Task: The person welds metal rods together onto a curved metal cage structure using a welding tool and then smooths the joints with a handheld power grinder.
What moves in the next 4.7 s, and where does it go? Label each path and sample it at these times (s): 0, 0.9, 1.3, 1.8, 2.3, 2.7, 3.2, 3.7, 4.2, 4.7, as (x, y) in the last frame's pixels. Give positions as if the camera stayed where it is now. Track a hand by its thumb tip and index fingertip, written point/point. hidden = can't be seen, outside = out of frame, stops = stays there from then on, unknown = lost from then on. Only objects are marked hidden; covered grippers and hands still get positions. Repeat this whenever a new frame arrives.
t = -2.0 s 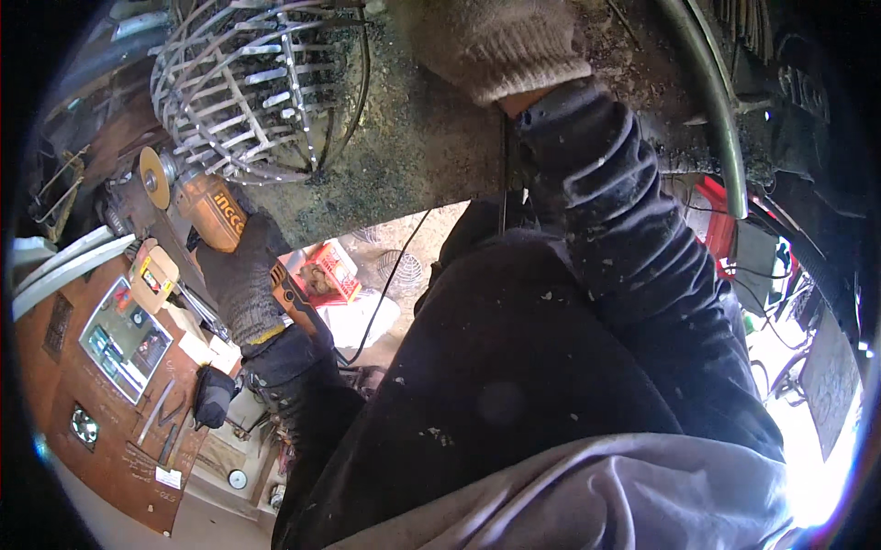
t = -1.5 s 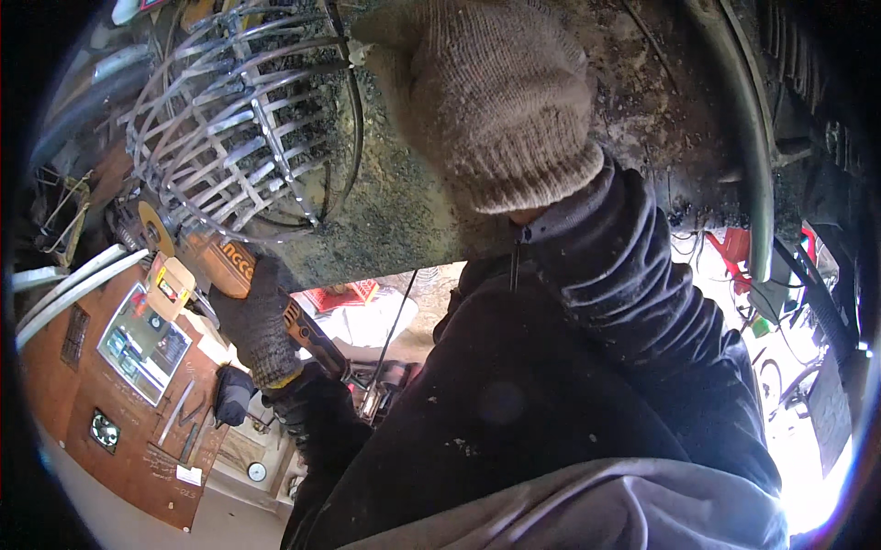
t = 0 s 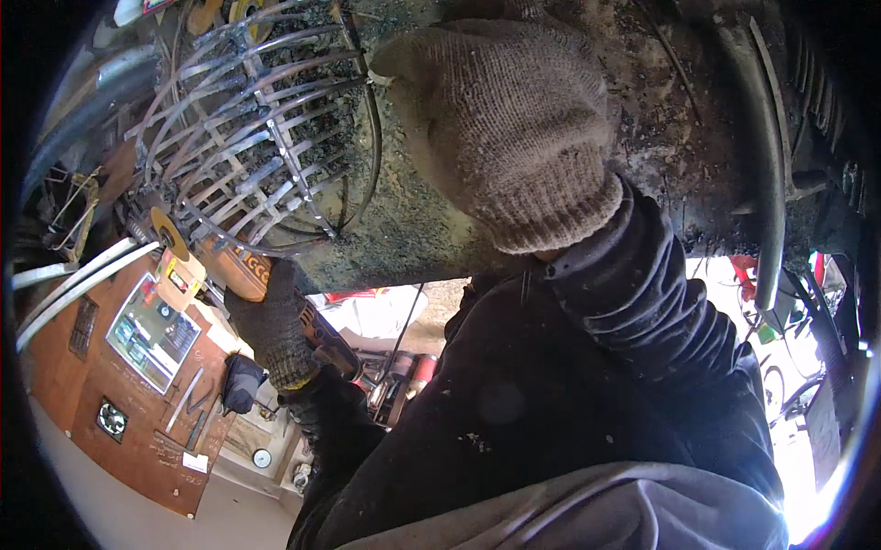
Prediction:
orange angle grinder: (245, 278) (247, 263) (229, 347) (616, 274) (621, 232) (600, 218) (605, 197) (602, 196) (603, 195) (600, 185)
small flat white chalk piece: (379, 78) (500, 10) (506, 4) (506, 4) (506, 4) (506, 4) (506, 4) (506, 4) hidden hidden
left hand: (285, 257)/(255, 266) (285, 252)/(259, 250) (257, 348)/(224, 325) (601, 500)/(648, 330) (643, 334)/(636, 258) (616, 318)/(602, 250) (620, 286)/(605, 227) (614, 300)/(594, 225) (624, 282)/(600, 224) (632, 277)/(608, 231)
right hand: (431, 90)/(422, 46) (535, 14)/outside (427, 383)/(428, 262) (584, 397)/(637, 307) (620, 374)/(666, 305) (614, 364)/(653, 295) (627, 358)/(659, 298) (629, 353)/(661, 291) stops

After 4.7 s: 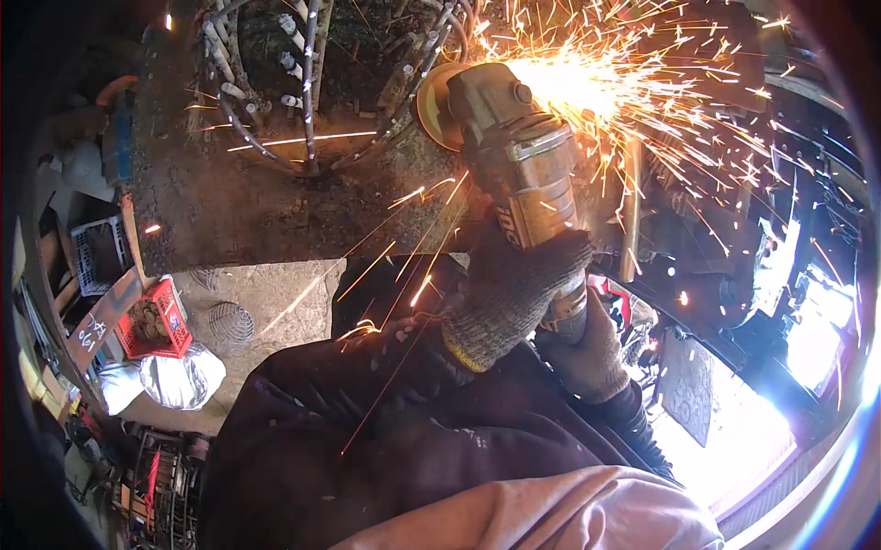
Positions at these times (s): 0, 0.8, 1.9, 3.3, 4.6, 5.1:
orange angle grinder: (533, 199) (534, 198) (551, 180) (547, 161) (543, 150) (542, 149)
left hand: (578, 241)/(553, 219) (583, 238)/(561, 212) (551, 246)/(585, 223) (573, 217)/(574, 187) (574, 209)/(587, 188) (572, 207)/(584, 186)
right hand: (542, 335)/(556, 285) (536, 329)/(558, 273) (554, 320)/(574, 261) (548, 298)/(573, 245) stops

